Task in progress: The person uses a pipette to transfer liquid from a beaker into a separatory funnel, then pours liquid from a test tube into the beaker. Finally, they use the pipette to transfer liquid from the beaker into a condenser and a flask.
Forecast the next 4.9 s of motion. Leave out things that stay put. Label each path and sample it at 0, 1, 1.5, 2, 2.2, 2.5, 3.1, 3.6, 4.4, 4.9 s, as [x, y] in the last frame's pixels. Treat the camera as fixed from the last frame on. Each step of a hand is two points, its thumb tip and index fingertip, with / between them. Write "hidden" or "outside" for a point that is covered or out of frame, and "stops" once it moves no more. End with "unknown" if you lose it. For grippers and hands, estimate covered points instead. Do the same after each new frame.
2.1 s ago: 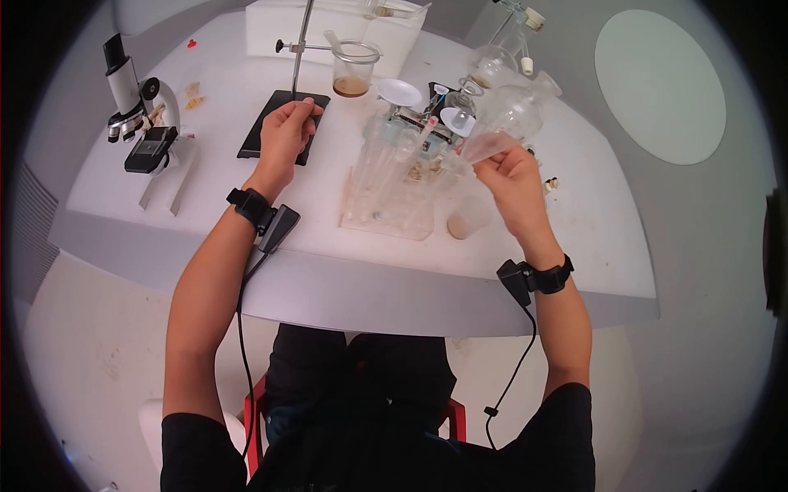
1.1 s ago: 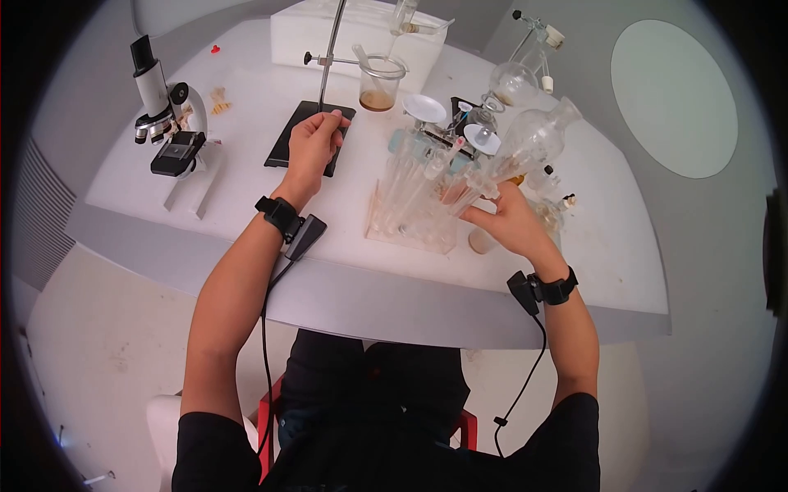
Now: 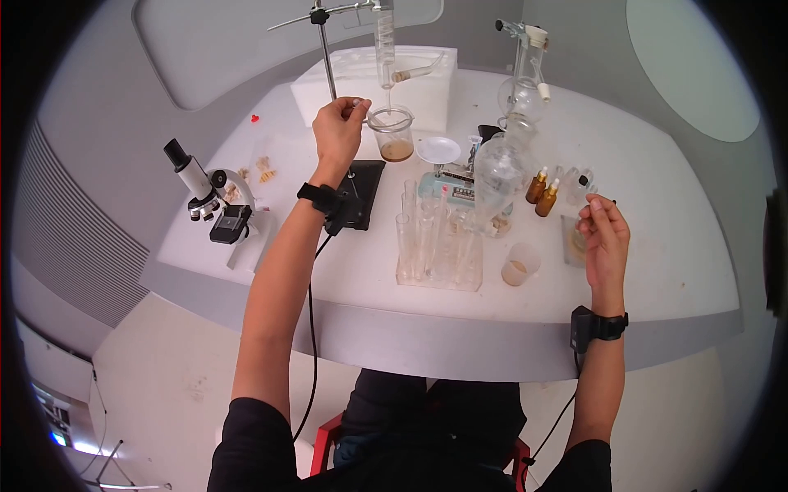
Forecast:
clear plastic pipette: [378, 123] [384, 126] [385, 126] [385, 125] [386, 125] [386, 125] [385, 126] [385, 126] [361, 120] [366, 126]
left hand: [369, 103]/[362, 107] [385, 105]/[374, 109] [384, 105]/[373, 111] [385, 104]/[372, 110] [384, 104]/[370, 110] [386, 104]/[370, 110] [386, 104]/[370, 110] [385, 105]/[369, 109] [335, 108]/[336, 116] [340, 136]/[340, 139]

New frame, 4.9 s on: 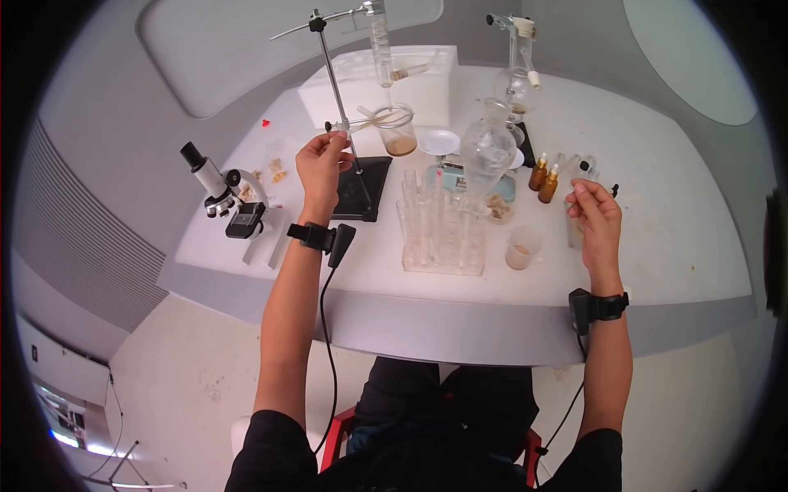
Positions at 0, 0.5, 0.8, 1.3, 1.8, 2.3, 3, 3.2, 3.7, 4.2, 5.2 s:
clear plastic pipette: [368, 123] [354, 121] [350, 97] [437, 53] [565, 233] [545, 275] [555, 276] [562, 267] [557, 253] [582, 207] [570, 212]
left hand: [343, 133]/[343, 136] [326, 128]/[330, 129] [315, 109]/[321, 108] [397, 72]/[386, 56] [552, 252]/[561, 235] [547, 317]/[552, 296] [550, 317]/[565, 294] [525, 329]/[539, 310] [348, 176]/[354, 171] [331, 167]/[345, 171] [340, 174]/[355, 178]
right hand: [581, 186]/[573, 182] [588, 185]/[580, 181] [606, 186]/[596, 178] [633, 251]/[624, 233] [603, 317]/[605, 282] [553, 325]/[565, 278] [576, 296]/[570, 271] [596, 281]/[578, 263] [592, 261]/[580, 251] [616, 191]/[599, 190] [609, 194]/[592, 191]

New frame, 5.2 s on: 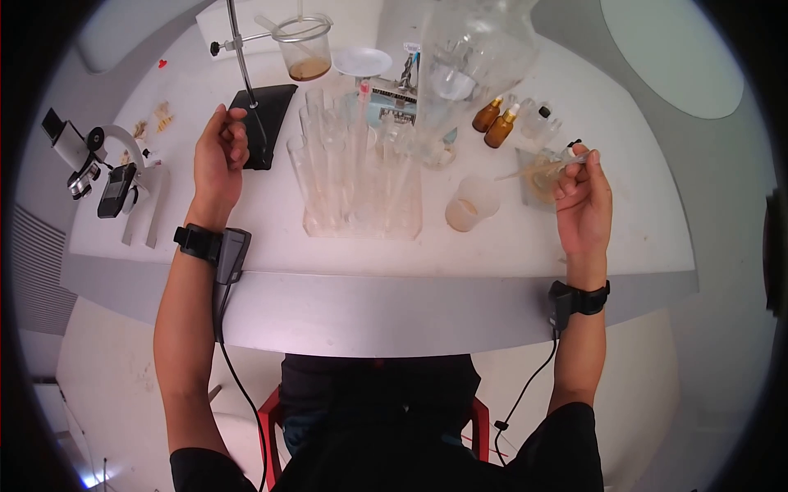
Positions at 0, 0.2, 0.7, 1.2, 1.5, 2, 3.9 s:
clear plastic pipette: [542, 169] [543, 169] [576, 134] [669, 23] [647, 11] [648, 14] [656, 14]
right hand: [599, 157]/[575, 147] [598, 157]/[575, 148] [630, 133]/[608, 123] unknown

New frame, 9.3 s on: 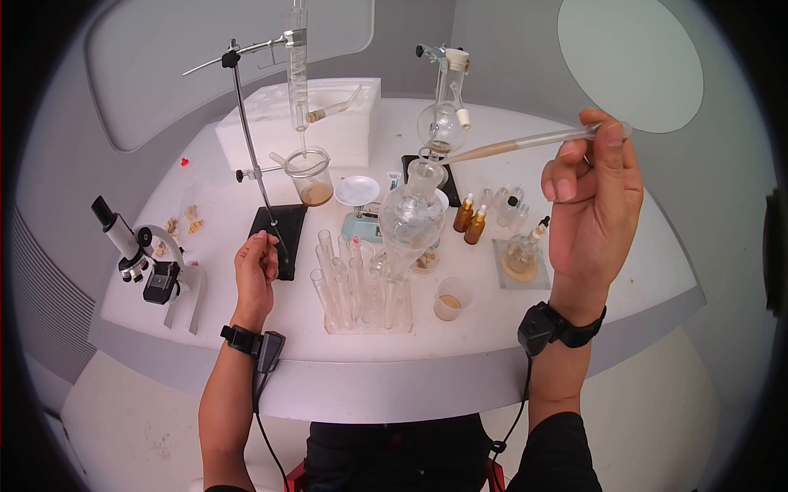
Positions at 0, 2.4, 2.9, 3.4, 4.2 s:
clear plastic pipette: hidden hidden [539, 144] [538, 130] [503, 82]

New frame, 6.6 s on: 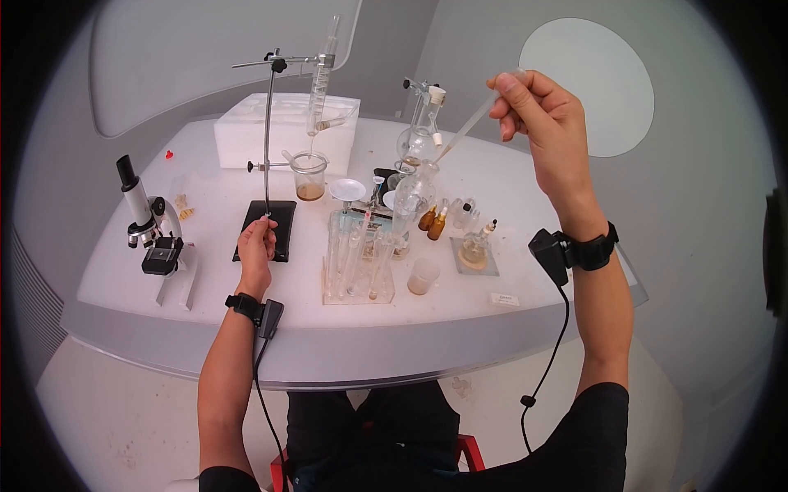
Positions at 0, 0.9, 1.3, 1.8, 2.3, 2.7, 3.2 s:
clear plastic pipette: hidden [475, 117] [474, 118] [472, 120] [409, 115] [334, 134] [313, 162]

